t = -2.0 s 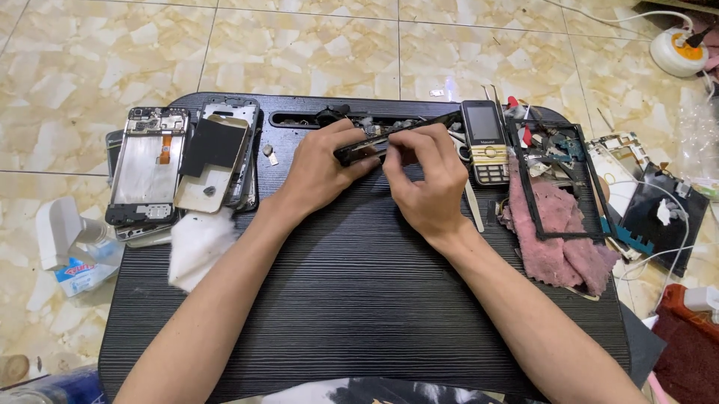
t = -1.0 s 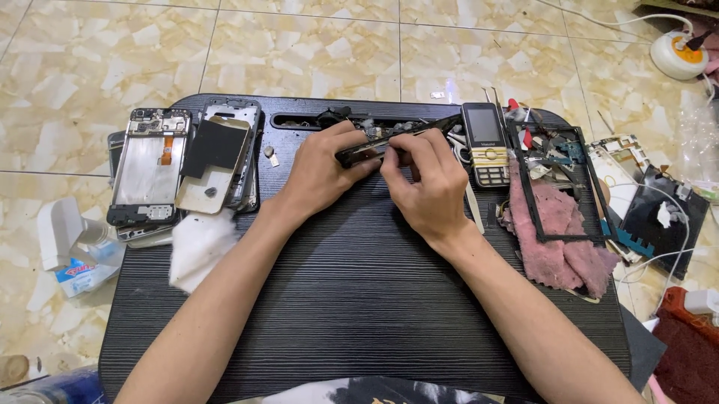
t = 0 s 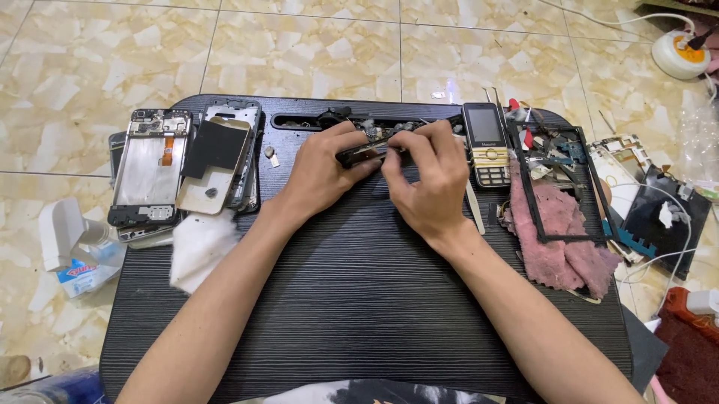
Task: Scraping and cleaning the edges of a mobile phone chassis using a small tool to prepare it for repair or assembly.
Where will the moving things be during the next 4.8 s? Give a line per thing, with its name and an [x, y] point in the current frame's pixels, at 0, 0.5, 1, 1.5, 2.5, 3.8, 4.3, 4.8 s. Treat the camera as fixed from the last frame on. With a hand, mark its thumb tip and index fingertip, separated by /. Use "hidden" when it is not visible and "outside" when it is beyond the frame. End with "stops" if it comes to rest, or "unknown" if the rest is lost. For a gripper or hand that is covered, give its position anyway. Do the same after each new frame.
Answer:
right hand: [393, 144]/[390, 140] [385, 150]/[382, 144] [379, 153]/[376, 147] [387, 152]/[385, 146] [397, 141]/[396, 138] [413, 132]/[408, 129] [417, 133]/[409, 131] [422, 131]/[415, 127]

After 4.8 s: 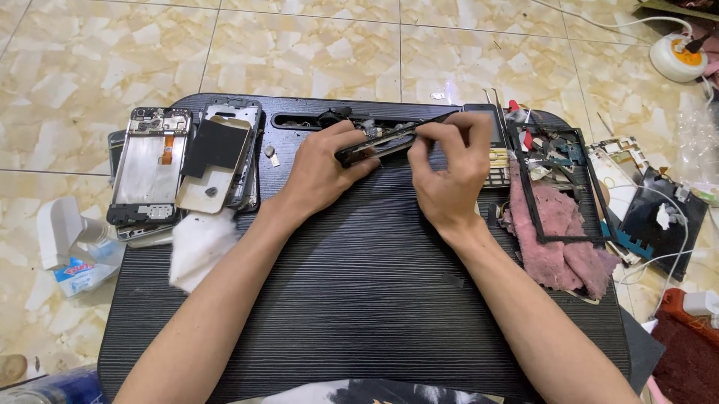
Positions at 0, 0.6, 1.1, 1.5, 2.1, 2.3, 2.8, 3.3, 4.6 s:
right hand: [423, 130]/[417, 126] [420, 131]/[413, 129] [414, 134]/[408, 136] [411, 136]/[405, 137] [413, 136]/[406, 139] [411, 136]/[405, 138] [412, 136]/[406, 135] [410, 138]/[402, 137] [416, 137]/[408, 137]

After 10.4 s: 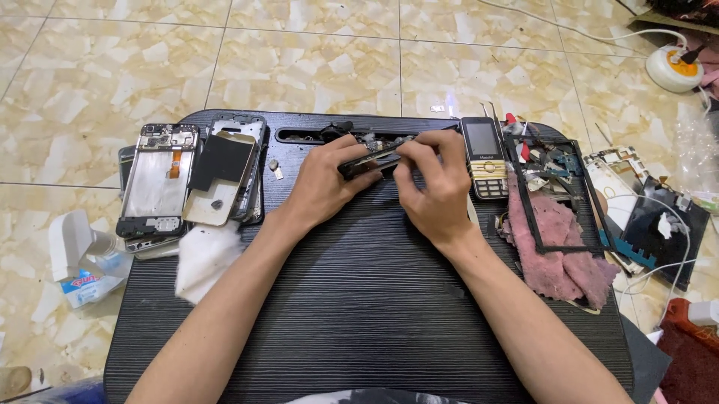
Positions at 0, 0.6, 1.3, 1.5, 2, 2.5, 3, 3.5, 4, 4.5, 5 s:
black phone chassis: [392, 153] [390, 153] [390, 154] [389, 155] [391, 155] [393, 157] [393, 156] [388, 158] [380, 157] [393, 149] [370, 164]
right hand: [406, 150]/[398, 150] [404, 152]/[392, 154] [402, 152]/[391, 157] [401, 154]/[391, 158] [405, 151]/[395, 156] [410, 150]/[397, 155] [409, 151]/[398, 154] [401, 156]/[390, 159] [382, 162]/[374, 165] [371, 167]/[367, 171] [380, 163]/[376, 165]

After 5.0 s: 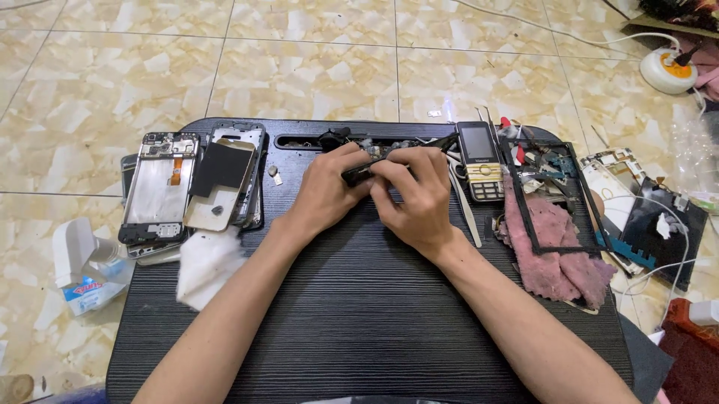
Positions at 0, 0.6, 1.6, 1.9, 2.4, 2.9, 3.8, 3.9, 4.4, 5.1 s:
right hand: [375, 168]/[371, 169] [379, 167]/[375, 168] [388, 161]/[376, 163] [379, 164]/[370, 169] [384, 163]/[375, 165] [382, 164]/[374, 163] [384, 163]/[374, 164] [385, 163]/[375, 164] [388, 160]/[379, 162] [395, 160]/[387, 163]

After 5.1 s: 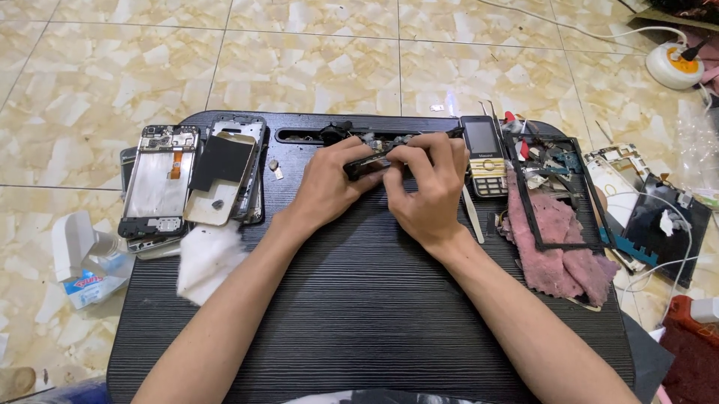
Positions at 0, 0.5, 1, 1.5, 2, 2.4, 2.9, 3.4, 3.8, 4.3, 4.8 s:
black phone chassis: [380, 160] [376, 162] [383, 158] [380, 160] [382, 157] [376, 158] [375, 158] [400, 155] [403, 152] [402, 152] [397, 152]
right hand: [398, 155]/[390, 158] [392, 159]/[383, 161] [398, 154]/[391, 154] [392, 159]/[387, 159] [395, 151]/[392, 151] [388, 153]/[384, 156] [381, 154]/[383, 161] [369, 162]/[371, 165] [368, 159]/[372, 160] [371, 160]/[367, 161] [362, 166]/[357, 165]

